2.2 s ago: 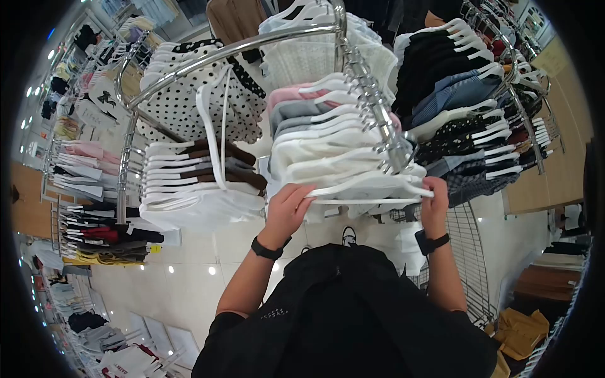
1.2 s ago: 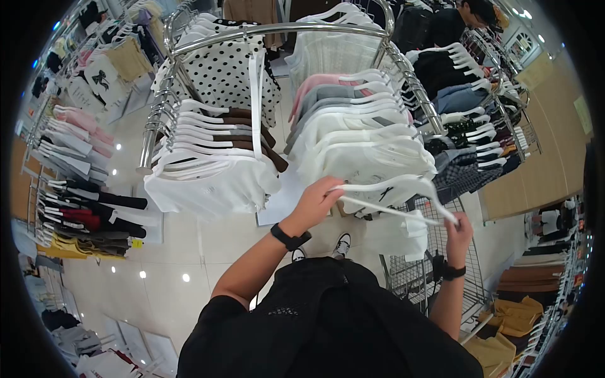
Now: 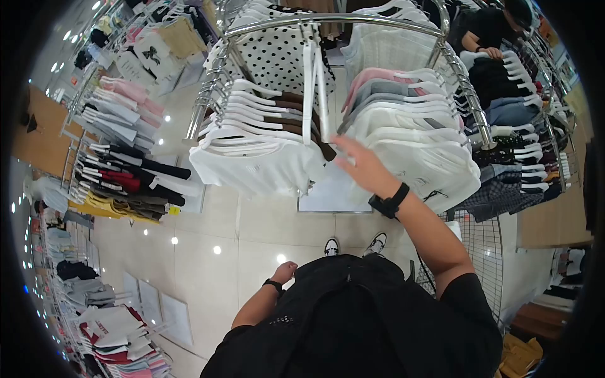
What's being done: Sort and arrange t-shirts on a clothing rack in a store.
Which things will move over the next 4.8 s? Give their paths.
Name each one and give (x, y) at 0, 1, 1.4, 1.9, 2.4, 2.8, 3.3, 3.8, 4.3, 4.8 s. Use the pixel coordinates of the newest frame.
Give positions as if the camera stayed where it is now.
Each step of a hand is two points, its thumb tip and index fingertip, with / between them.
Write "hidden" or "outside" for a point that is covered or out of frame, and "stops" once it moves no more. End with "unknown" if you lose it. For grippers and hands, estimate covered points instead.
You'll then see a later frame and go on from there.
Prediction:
white plastic hanger: (425, 148) (435, 153) (440, 160) (450, 165) (446, 201) (424, 228) (457, 245) (451, 308) (466, 315) (462, 297)
white t-shirt with black bow print: (425, 180) (427, 176) (430, 180) (433, 183) (417, 208) (384, 225) (363, 262) (361, 281) (472, 229) (436, 233)
left hand: (296, 264)/(297, 265) (384, 153)/(383, 141) (397, 166)/(398, 159) (415, 172)/(414, 165) (429, 206)/(425, 199) (405, 229)/(399, 228) (348, 256)/(346, 261) (390, 269)/(385, 274) (521, 271)/(531, 248) (345, 311)/(341, 310)
right hand: (342, 156)/(339, 139) (480, 182)/(482, 173) (483, 179)/(482, 171) (487, 175)/(485, 172) (468, 204)/(469, 193) (450, 214)/(442, 222) (478, 267)/(468, 264) (466, 317)/(457, 314) (477, 327)/(469, 324) (447, 322)/(444, 322)

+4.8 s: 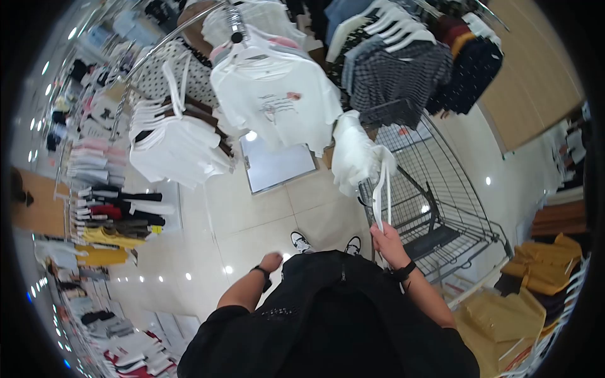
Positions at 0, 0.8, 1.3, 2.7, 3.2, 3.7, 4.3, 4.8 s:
white plastic hanger: (381, 194) (257, 152) (200, 98) (190, 76) stops
left hand: (283, 256)/(283, 257) (241, 261)/(245, 262) (234, 254)/(238, 255) (202, 229)/(206, 231) (212, 250)/(215, 250) (249, 222)/(251, 225) (239, 250)/(242, 252) (243, 231)/(246, 232)
right hand: (372, 229)/(371, 231) (267, 186)/(266, 192) (199, 110)/(202, 103) (236, 175)/(241, 174) (280, 224)/(284, 225) (338, 239)/(340, 241) (339, 232)/(341, 233) (326, 206)/(329, 207)

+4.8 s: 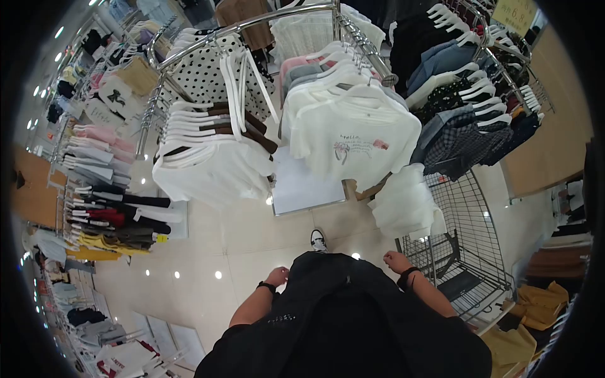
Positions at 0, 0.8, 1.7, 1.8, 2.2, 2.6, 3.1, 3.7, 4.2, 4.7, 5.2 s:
white t-shirt with pink hello print: (356, 142) (357, 144) (344, 167) (339, 177) (337, 199) (341, 219) (391, 207) (399, 202) stops
metal wire shopping cart: (458, 246) (458, 246) (458, 246) (458, 246) (458, 246) (458, 246) (458, 246) (461, 247) (458, 242) (450, 242) (445, 242)
left hand: (287, 271)/(289, 271) (312, 107)/(312, 97) (317, 141)/(316, 141) (312, 160)/(312, 159) (343, 182)/(342, 180) (339, 211)/(338, 208) (338, 237)/(339, 236) (386, 273)/(386, 270) (312, 306)/(311, 305) (291, 292)/(293, 293) (275, 280)/(278, 281)
right hand: (384, 256)/(384, 256) (419, 119)/(419, 112) (392, 147)/(393, 148) (386, 156)/(387, 157) (354, 184)/(357, 183) (343, 221)/(350, 215) (453, 191)/(456, 187) (422, 250)/(424, 245) (421, 247)/(423, 242) (425, 245)/(429, 241) (423, 236)/(434, 230)

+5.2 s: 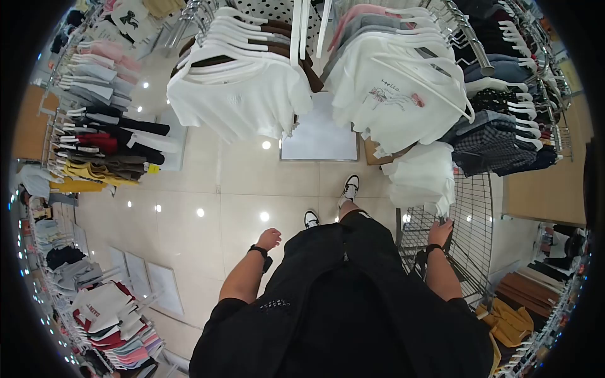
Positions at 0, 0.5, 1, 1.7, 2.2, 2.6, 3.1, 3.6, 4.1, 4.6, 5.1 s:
white plastic hanger: (423, 78) (429, 82) (403, 75) (407, 85) (413, 74) (417, 102) (422, 107) (382, 10) (338, 12) stops
left hand: (279, 231)/(281, 232) (286, 186)/(287, 189) (293, 148)/(293, 149) (287, 137)/(288, 140) (287, 171)/(283, 174) (288, 173)/(285, 175) (264, 193)/(265, 192) (255, 178)/(257, 181) (248, 198)/(250, 201) (260, 184)/(262, 185) (338, 133)/(343, 134)
right hand: (438, 219)/(449, 216) (477, 118)/(481, 115) (459, 85)/(456, 85) (463, 102)/(462, 102) (458, 108)/(463, 99) (461, 124)/(465, 122) (462, 146)/(464, 150) (412, 37)/(418, 32) (349, 34)/(353, 22) (364, 216)/(367, 216) (373, 228)/(371, 228)

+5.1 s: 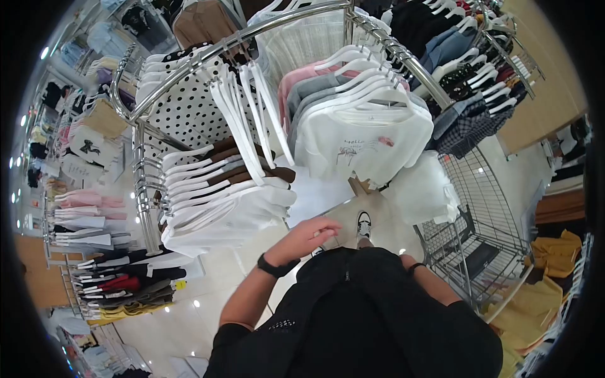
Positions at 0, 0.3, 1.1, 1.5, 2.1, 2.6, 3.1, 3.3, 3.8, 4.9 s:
white plastic hanger: (257, 118) (257, 118) (243, 100) (247, 120) stops
white plastic hanger: (272, 112) (272, 112) (253, 89) (255, 113) stops
white t-shirt with pink hello print: (362, 146) (362, 146) (362, 146) (378, 136) (378, 152) (352, 186) (355, 227) (361, 252) (402, 228) (424, 191)
metal wire shopping cart: (468, 227) (468, 227) (468, 227) (468, 227) (468, 227) (468, 227) (468, 227) (468, 227) (468, 227) (477, 238)
left hand: (331, 236)/(336, 232) (467, 327)/(481, 347) (274, 122)/(266, 100) (334, 114)/(336, 98) (343, 137)/(341, 133) (353, 160)/(350, 158) (362, 239)/(360, 232) (370, 259)/(369, 252) (370, 284)/(370, 278) (356, 317)/(355, 316)
right hand: (398, 260)/(397, 260) (406, 217)/(406, 219) (402, 201)/(400, 203) (435, 120)/(432, 113) (437, 127)/(436, 121) (397, 173)/(396, 176) (380, 235)/(380, 235) (374, 266)/(378, 262) (460, 230)/(462, 227) (455, 246)/(456, 239)

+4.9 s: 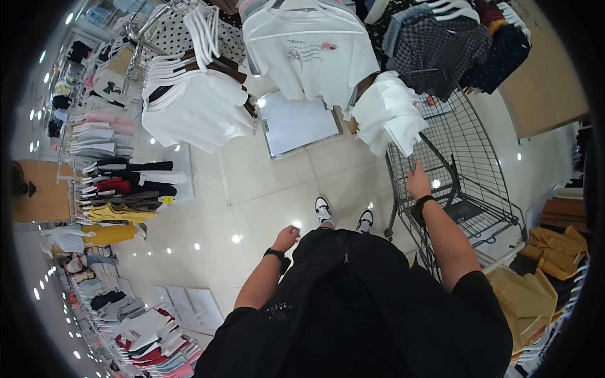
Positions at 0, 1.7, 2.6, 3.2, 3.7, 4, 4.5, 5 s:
metal wire shopping cart: (452, 184) (460, 178) (456, 178) (454, 163) (457, 168) (455, 168) (458, 172) (462, 171)
left hand: (293, 235)/(295, 236) (273, 201)/(276, 203) (278, 175)/(281, 177) (268, 168)/(271, 170) (263, 153)/(267, 155) (262, 157)/(265, 160) (263, 164)/(265, 168) (272, 176)/(274, 179)
right hand: (412, 173)/(415, 166) (421, 179)/(428, 174) (405, 174)/(413, 181) (403, 146)/(406, 148) (406, 152)/(411, 153) (406, 153)/(408, 154) (406, 156)/(410, 157) (412, 157)/(414, 157)

